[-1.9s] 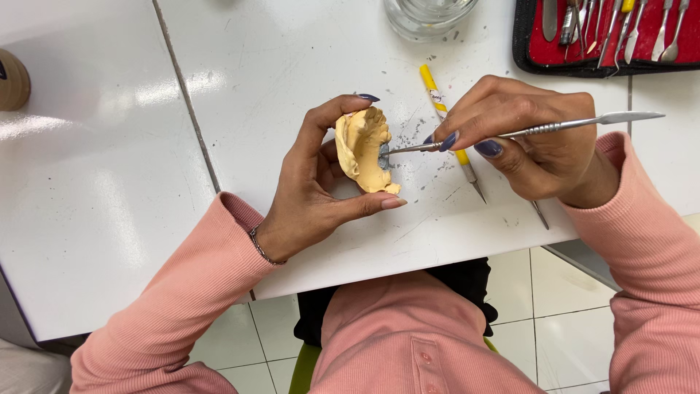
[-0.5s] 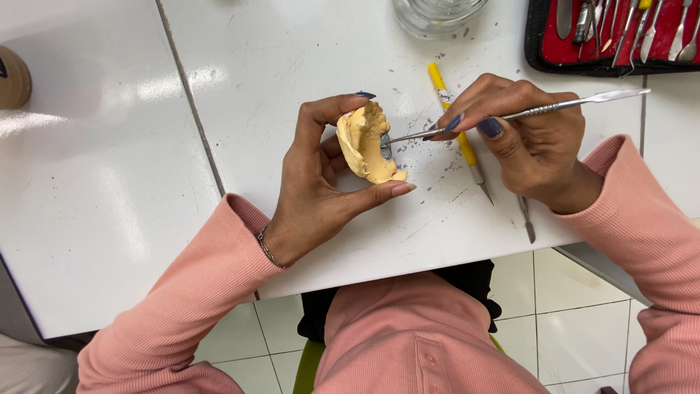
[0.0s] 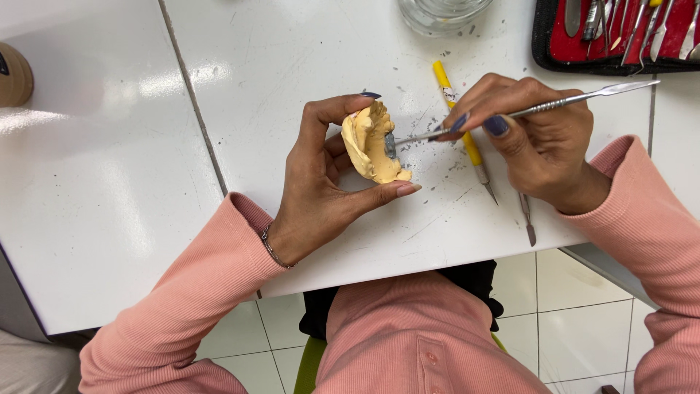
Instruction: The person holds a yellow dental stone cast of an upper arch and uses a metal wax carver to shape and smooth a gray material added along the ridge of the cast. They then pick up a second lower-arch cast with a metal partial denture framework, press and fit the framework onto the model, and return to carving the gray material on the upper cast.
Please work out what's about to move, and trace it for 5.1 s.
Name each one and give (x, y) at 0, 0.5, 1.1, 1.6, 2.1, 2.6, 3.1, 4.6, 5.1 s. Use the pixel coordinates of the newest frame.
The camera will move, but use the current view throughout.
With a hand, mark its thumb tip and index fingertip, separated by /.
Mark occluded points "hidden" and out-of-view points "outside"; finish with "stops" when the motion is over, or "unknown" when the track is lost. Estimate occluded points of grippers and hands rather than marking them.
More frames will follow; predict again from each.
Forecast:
yellow upper-arch dental cast: (372, 143) (370, 142) (370, 142) (372, 144) (370, 136) (357, 148) (353, 138) (360, 125) (361, 125)
metal wax carver with ribbed grip: (525, 112) (523, 106) (523, 105) (522, 106) (582, 5) (654, 4) (669, 8) (546, 119) (544, 118)
left hand: (407, 190)/(366, 106) (405, 188)/(365, 105) (407, 191)/(365, 105) (409, 192)/(367, 107) (407, 181)/(368, 99) (380, 155)/(373, 110) (376, 157)/(361, 96) (392, 189)/(353, 90) (393, 191)/(356, 91)
right hand: (491, 127)/(472, 119) (492, 121)/(471, 116) (494, 122)/(472, 114) (490, 121)/(467, 116) (595, 20)/(562, 21) (612, 24)/(582, 14) (619, 24)/(587, 16) (529, 122)/(513, 113) (527, 119)/(514, 109)

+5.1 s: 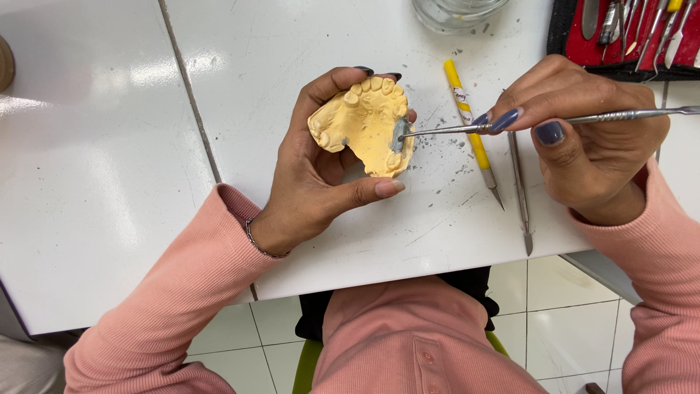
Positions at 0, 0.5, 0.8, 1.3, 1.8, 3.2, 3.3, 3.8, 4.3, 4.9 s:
metal wax carver with ribbed grip: (552, 123) (555, 120) (560, 121) (559, 119) (570, 131) (617, 89) (646, 23) (623, 19) (623, 14) (614, 55)
left hand: (395, 192)/(360, 88) (396, 192)/(361, 88) (395, 191)/(361, 88) (398, 193)/(361, 89) (405, 207)/(365, 101) (404, 202)/(367, 96) (396, 200)/(363, 86) (368, 185)/(361, 70) (397, 201)/(362, 90) (340, 150)/(340, 62)
right hand: (535, 123)/(521, 112) (538, 124)/(525, 111) (547, 125)/(535, 111) (541, 122)/(529, 108) (549, 135)/(534, 123) (638, 101)/(619, 86) (669, 62)/(646, 42) (598, 36)/(586, 7) (605, 28)/(591, 1) (580, 65)/(579, 33)

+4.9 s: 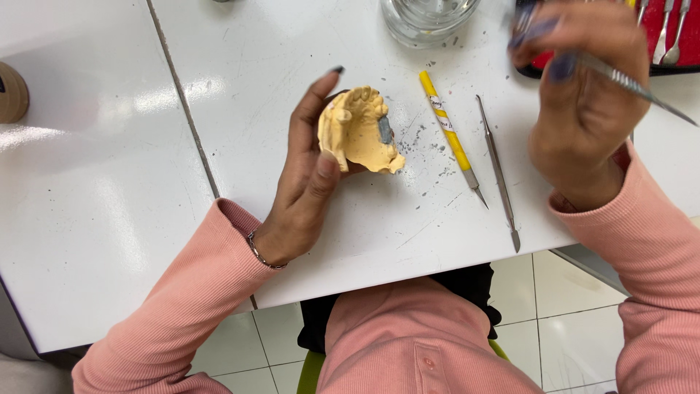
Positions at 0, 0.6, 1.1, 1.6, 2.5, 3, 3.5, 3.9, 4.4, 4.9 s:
metal wax carver with ribbed grip: (580, 57) (523, 168) (522, 160) (529, 156) (522, 155) (530, 142) (535, 136) (538, 136) (540, 129) (541, 124)
left hand: (330, 159)/(328, 79) (355, 173)/(354, 104) (356, 171)/(356, 100) (353, 166)/(354, 99) (352, 163)/(350, 99) (351, 165)/(351, 104) stops
right hand: (550, 68)/(546, 39) (458, 172)/(463, 151) (459, 163)/(459, 147) (467, 158)/(467, 144) (465, 144)/(469, 139) (476, 142)/(473, 131) (483, 135)/(478, 127) (480, 133)/(477, 125) (485, 127)/(482, 117) (487, 126)/(482, 119)

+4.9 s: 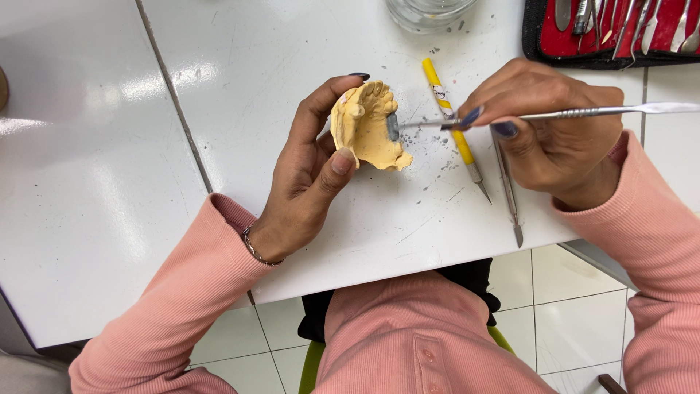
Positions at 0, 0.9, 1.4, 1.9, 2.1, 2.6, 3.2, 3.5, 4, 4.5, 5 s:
yellow upper-arch dental cast: (367, 126) (345, 140) (350, 123) (349, 121) (348, 123) (350, 123) (351, 124) (352, 125) (353, 125) (353, 127) (359, 133)
metal wax carver with ribbed grip: (549, 115) (628, 3) (544, 100) (541, 110) (541, 107) (544, 110) (545, 104) (543, 106) (542, 112) (549, 119) (554, 143)
left hand: (348, 159)/(349, 94) (366, 158)/(340, 84) (381, 172)/(335, 91) (376, 172)/(333, 88) (376, 170)/(333, 87) (378, 173)/(337, 88) (378, 173)/(338, 89) (381, 174)/(338, 91) (381, 175)/(341, 90) (384, 178)/(341, 94) (393, 188)/(353, 103)
right hand: (492, 117)/(487, 109) (592, 22)/(566, 6) (522, 109)/(503, 101) (491, 123)/(485, 109) (493, 121)/(486, 108) (498, 120)/(490, 110) (503, 108)/(493, 99) (496, 115)/(489, 102) (495, 121)/(487, 113) (502, 122)/(498, 112) (488, 146)/(489, 128)

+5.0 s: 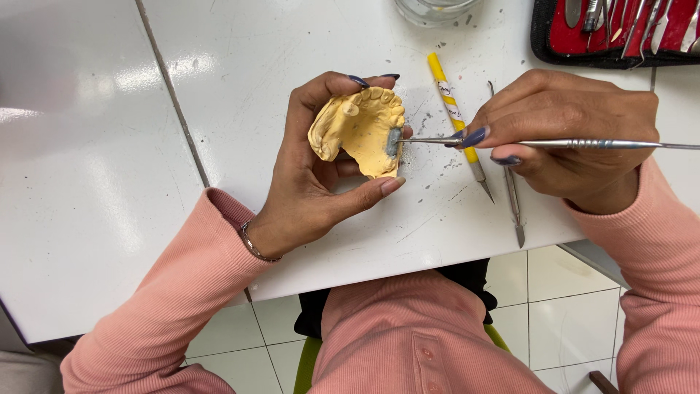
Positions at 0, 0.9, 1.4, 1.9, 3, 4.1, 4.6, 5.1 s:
yellow upper-arch dental cast: (360, 129) (358, 130) (353, 120) (353, 120) (340, 119) (321, 116) (334, 119) (342, 118)
metal wax carver with ribbed grip: (558, 143) (553, 165) (558, 145) (553, 155) (580, 18) (524, 71) (513, 82) (506, 81)
left hand: (393, 185)/(354, 98) (394, 185)/(358, 91) (377, 172)/(349, 71) (369, 174)/(354, 72) (355, 172)/(339, 73) (369, 161)/(302, 87) (382, 168)/(322, 86) (386, 167)/(330, 84)
right hand: (491, 145)/(493, 126) (478, 166)/(485, 141) (508, 145)/(511, 122) (492, 156)/(497, 133) (569, 45)/(552, 13) (478, 90)/(470, 90) (470, 101)/(456, 102) (462, 102)/(448, 104)

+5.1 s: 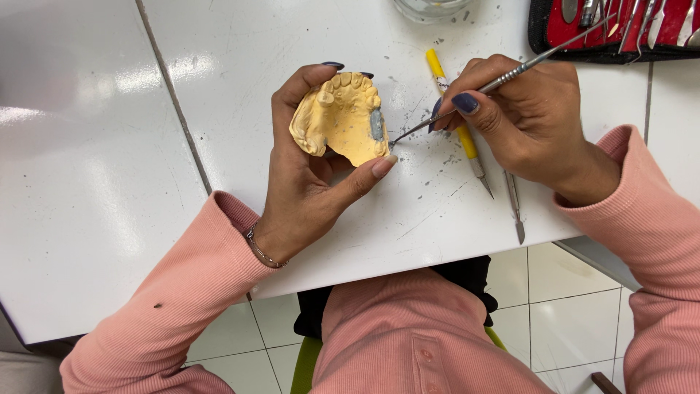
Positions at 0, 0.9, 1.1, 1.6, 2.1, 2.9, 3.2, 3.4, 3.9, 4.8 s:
yellow upper-arch dental cast: (341, 117) (336, 120) (341, 120) (324, 111) (331, 113) (340, 117) (341, 117) (340, 119) (340, 119) (346, 128)
metal wax carver with ribbed grip: (504, 79) (523, 61) (515, 62) (528, 57) hidden hidden (531, 45) (520, 65) (514, 66) (546, 74)
left hand: (386, 165)/(329, 83) (382, 170)/(327, 88) (384, 170)/(332, 86) (372, 157)/(311, 82) (377, 161)/(320, 82) (388, 177)/(327, 83) (388, 176)/(330, 83) (389, 178)/(330, 85) (388, 178)/(330, 86) (391, 188)/(337, 92)
right hand: (461, 100)/(446, 103) (485, 76)/(470, 88) (475, 79)/(463, 96) (512, 65)/(487, 73) outside/(569, 8) outside (551, 43)/(503, 54) (522, 73)/(481, 84) (510, 80)/(471, 86) (527, 82)/(487, 81)

